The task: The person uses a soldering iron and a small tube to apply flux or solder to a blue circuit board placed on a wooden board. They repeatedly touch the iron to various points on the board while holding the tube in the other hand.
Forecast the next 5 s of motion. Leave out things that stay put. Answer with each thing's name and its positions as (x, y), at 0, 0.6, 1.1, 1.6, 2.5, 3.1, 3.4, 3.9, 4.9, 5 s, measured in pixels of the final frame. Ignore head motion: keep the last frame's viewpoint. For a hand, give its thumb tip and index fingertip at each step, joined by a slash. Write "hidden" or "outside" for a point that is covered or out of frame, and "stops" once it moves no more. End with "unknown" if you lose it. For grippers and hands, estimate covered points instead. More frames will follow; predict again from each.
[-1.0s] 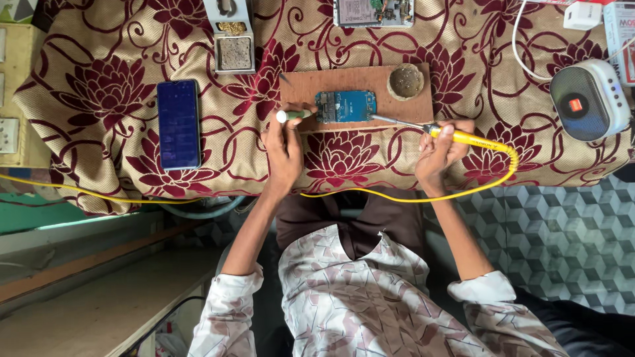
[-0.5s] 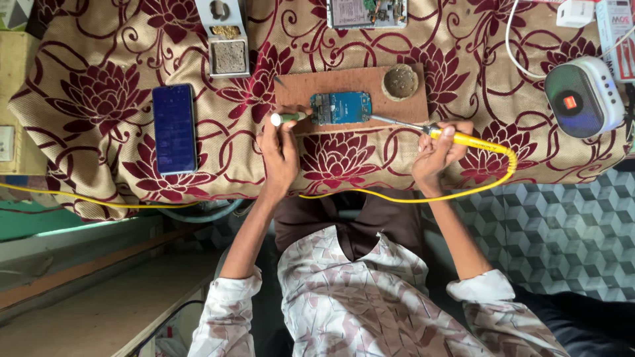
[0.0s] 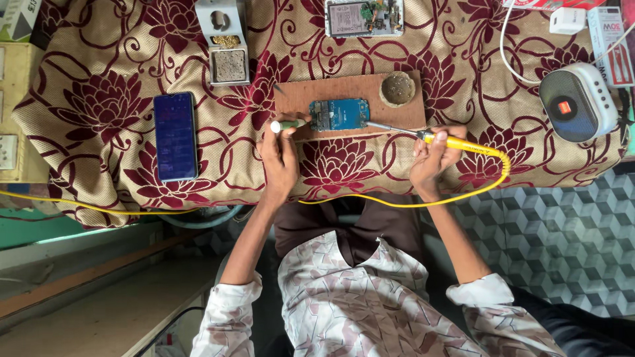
yellow soldering iron: (443, 140) (443, 142) (440, 141) (478, 127) (449, 124) (453, 136) (449, 140) stops
right hand: (443, 132)/(437, 132) (444, 132)/(438, 133) (443, 135)/(437, 135) (485, 122)/(481, 117) (442, 121)/(449, 114) (465, 130)/(451, 127) (461, 130)/(450, 131) (455, 131)/(445, 130) stops

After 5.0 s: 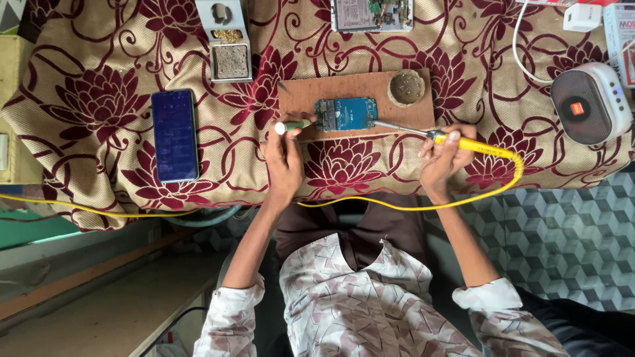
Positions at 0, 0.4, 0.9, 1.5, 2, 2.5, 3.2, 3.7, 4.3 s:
yellow soldering iron: (450, 141) (451, 141) (450, 140) (461, 130) (452, 129) (451, 136) stops
green tube-like tool with white cap: (292, 126) (293, 125) (294, 122) (294, 125) (292, 124) (292, 124) (289, 123) (304, 117) (307, 113)
left hand: (293, 127)/(299, 119) (293, 125)/(300, 118) (293, 126)/(301, 117) (293, 127)/(300, 120) (292, 125)/(299, 117) (292, 125)/(298, 116) (292, 126)/(298, 119) (294, 126)/(300, 107) (285, 140)/(294, 120)
right hand: (456, 132)/(447, 130) (456, 133)/(447, 131) (455, 133)/(446, 131) (466, 130)/(464, 121) (450, 127)/(452, 120) (463, 134)/(449, 125) (451, 132)/(443, 132) stops

